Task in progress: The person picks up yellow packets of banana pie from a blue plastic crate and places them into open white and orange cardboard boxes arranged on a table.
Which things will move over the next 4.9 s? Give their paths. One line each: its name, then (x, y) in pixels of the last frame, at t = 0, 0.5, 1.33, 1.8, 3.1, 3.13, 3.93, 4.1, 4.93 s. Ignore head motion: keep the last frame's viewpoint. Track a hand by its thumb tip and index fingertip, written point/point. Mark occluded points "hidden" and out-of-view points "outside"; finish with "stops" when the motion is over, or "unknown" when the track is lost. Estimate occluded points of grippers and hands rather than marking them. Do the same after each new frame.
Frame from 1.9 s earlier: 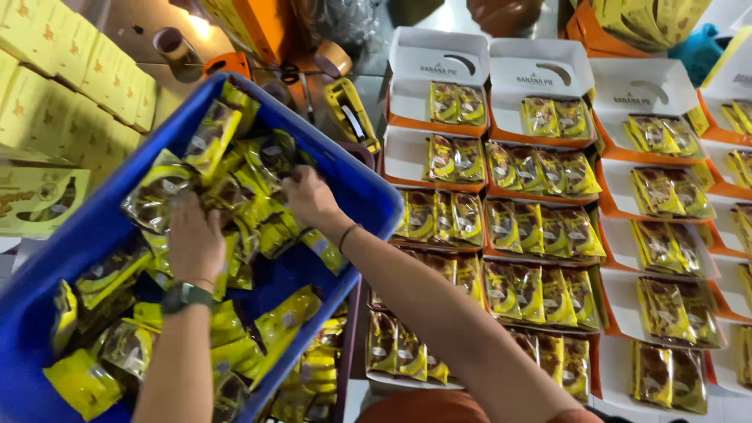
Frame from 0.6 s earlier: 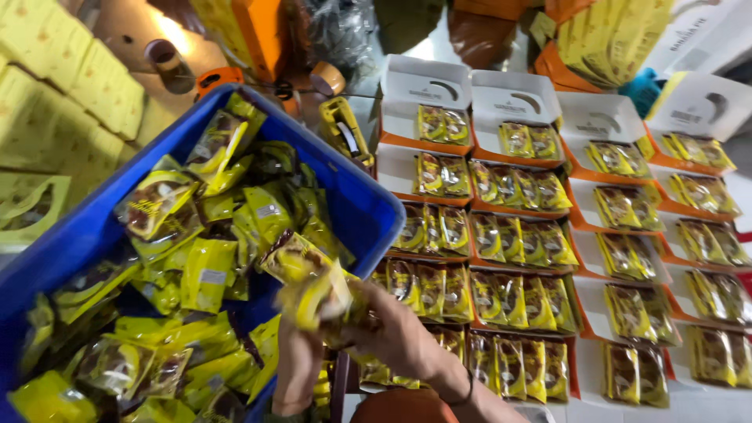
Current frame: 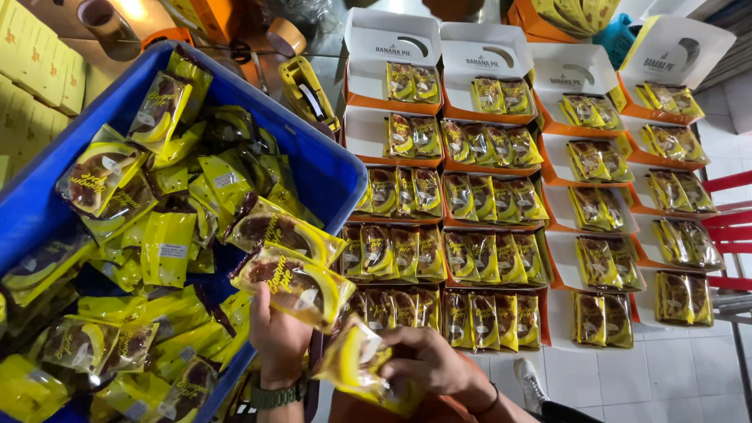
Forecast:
bunch of yellow banana pie packets: (288, 258) (351, 255) (385, 318) (383, 307) (380, 286) (377, 278) (397, 310) (393, 298) (383, 151)
bunch of yellow banana pie packets: (367, 367) (398, 319) (467, 348) (465, 327) (457, 325) (453, 320) (457, 314) (455, 303) (487, 292)
left hand: (280, 304)/(287, 308) (363, 293)/(356, 263) (395, 315)/(406, 290) (385, 300)/(412, 294) (386, 282)/(404, 281) (382, 281)/(399, 281) (398, 301)/(410, 315) (394, 290)/(416, 291) (401, 147)/(390, 159)
right hand: (383, 378)/(372, 357) (410, 336)/(405, 313) (508, 358)/(478, 347) (509, 375)/(485, 372) (458, 325)/(458, 300) (458, 315)/(460, 294) (482, 276)/(485, 263) (507, 287)/(484, 268) (517, 320)/(503, 291)

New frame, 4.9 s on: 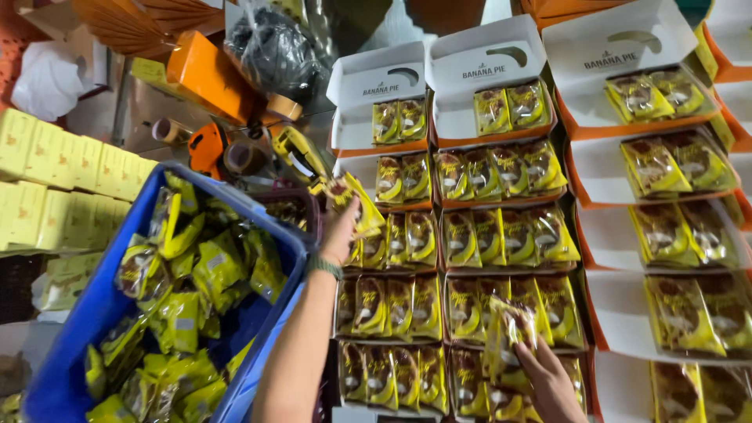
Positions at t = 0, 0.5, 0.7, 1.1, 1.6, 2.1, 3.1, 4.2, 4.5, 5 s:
bunch of yellow banana pie packets: (356, 202) (357, 176) (368, 175) (353, 182) stops
bunch of yellow banana pie packets: (510, 341) (527, 332) (508, 318) (375, 183) (382, 175) (368, 174) (376, 181) stops
bunch of yellow banana pie packets: hidden hidden hidden hidden hidden hidden (161, 317) (188, 319) (178, 329) (137, 368)
bunch of yellow banana pie packets: hidden hidden hidden hidden hidden hidden (198, 277) (150, 379) (195, 315) (176, 294)
left hand: (360, 202)/(357, 212) (354, 182)/(346, 169) (367, 181)/(363, 171) (354, 266)/(359, 246) (298, 322)/(299, 307) (302, 381)/(312, 372) (174, 346)/(150, 322) (178, 356)/(210, 329) (173, 346)/(199, 321) (144, 374)/(161, 379)
right hand: (541, 382)/(518, 345) (533, 330)/(534, 318) (497, 346)/(508, 316) (365, 182)/(376, 179) (356, 187)/(368, 198) (336, 181)/(362, 157) (213, 292)/(200, 254) (170, 368)/(163, 359) (184, 350)/(206, 310) (182, 309)/(193, 294)

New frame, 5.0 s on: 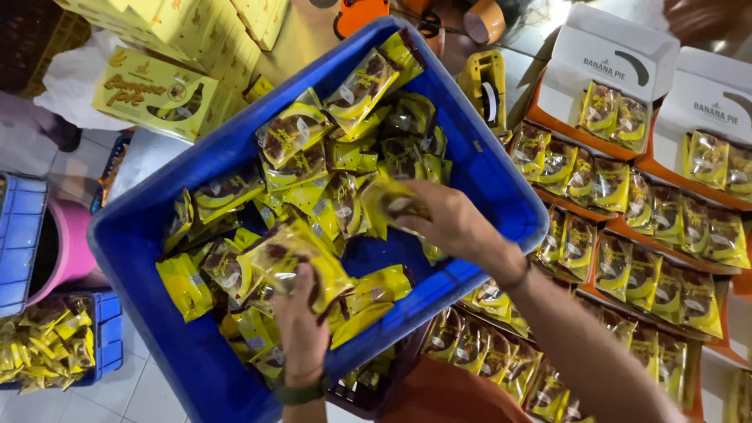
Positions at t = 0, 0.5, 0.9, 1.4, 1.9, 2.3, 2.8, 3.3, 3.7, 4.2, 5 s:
bunch of yellow banana pie packets: (296, 263) (271, 269) (297, 234) (354, 231) (607, 66) (573, 40) (608, 80) (582, 97) (572, 97) (587, 88) (583, 101)
bunch of yellow banana pie packets: (394, 206) (349, 210) (362, 205) (464, 192) (647, 115) (560, 88) (554, 84) stops
left hand: (308, 275)/(319, 288) (291, 289)/(282, 271) (307, 254)/(318, 252) (364, 248)/(371, 236) (672, 65)/(622, 84) (613, 32)/(578, 51) (656, 96)/(601, 106) (578, 86)/(579, 71) (577, 99)/(580, 75) (597, 102)/(605, 75) (629, 164)/(637, 149)
right hand: (398, 228)/(404, 213) (337, 203)/(361, 187) (356, 224)/(375, 208) (474, 218)/(474, 190) (651, 108)/(639, 116) (558, 97)/(565, 95) (640, 63)/(605, 89) (580, 98)/(595, 112) (583, 98)/(604, 97) (602, 109)/(611, 90) (608, 160)/(610, 142)

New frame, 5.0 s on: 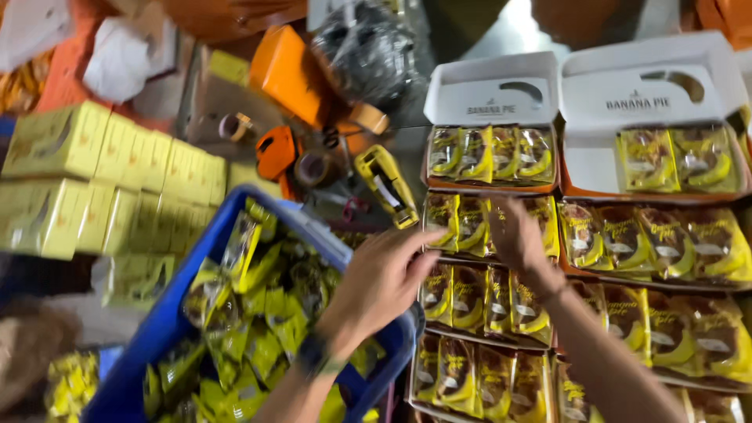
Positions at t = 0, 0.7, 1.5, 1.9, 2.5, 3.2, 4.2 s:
bunch of yellow banana pie packets: hidden (253, 318) (287, 343) (324, 389) (332, 390) (298, 409) outside
bunch of yellow banana pie packets: hidden (168, 311) (220, 310) (258, 304) (280, 247) (232, 327) outside
left hand: (428, 263)/(439, 241) (175, 328)/(156, 312) (233, 332)/(216, 319) (261, 316)/(255, 306) (269, 254)/(283, 252) (202, 345)/(234, 346) outside
right hand: (490, 219)/(484, 202) (244, 307)/(265, 301) (282, 369)/(291, 355) (319, 408)/(319, 407) (319, 409)/(331, 396) outside/(290, 422) outside

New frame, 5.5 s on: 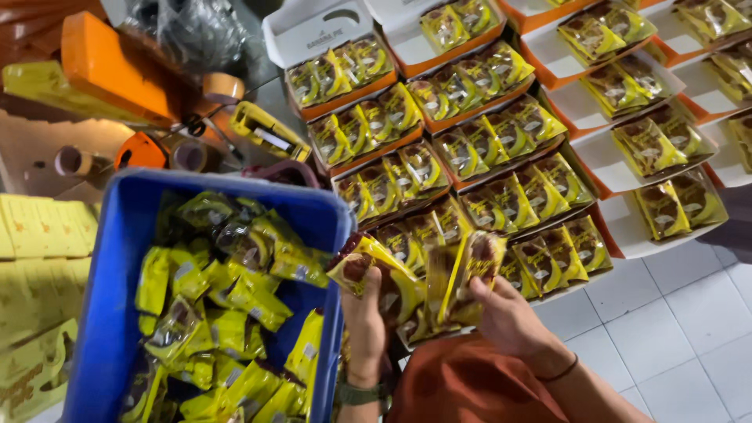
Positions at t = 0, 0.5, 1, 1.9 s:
bunch of yellow banana pie packets: (465, 276) (509, 158) (473, 63) (423, 43)
bunch of yellow banana pie packets: (376, 276) (473, 193) (448, 85) (398, 48)
left hand: (374, 277)/(363, 255) (479, 181)/(465, 183) (452, 69)/(443, 85) (406, 33)/(395, 55)
right hand: (474, 292)/(455, 288) (528, 170)/(506, 154) (481, 46)/(462, 40) (434, 41)/(433, 32)

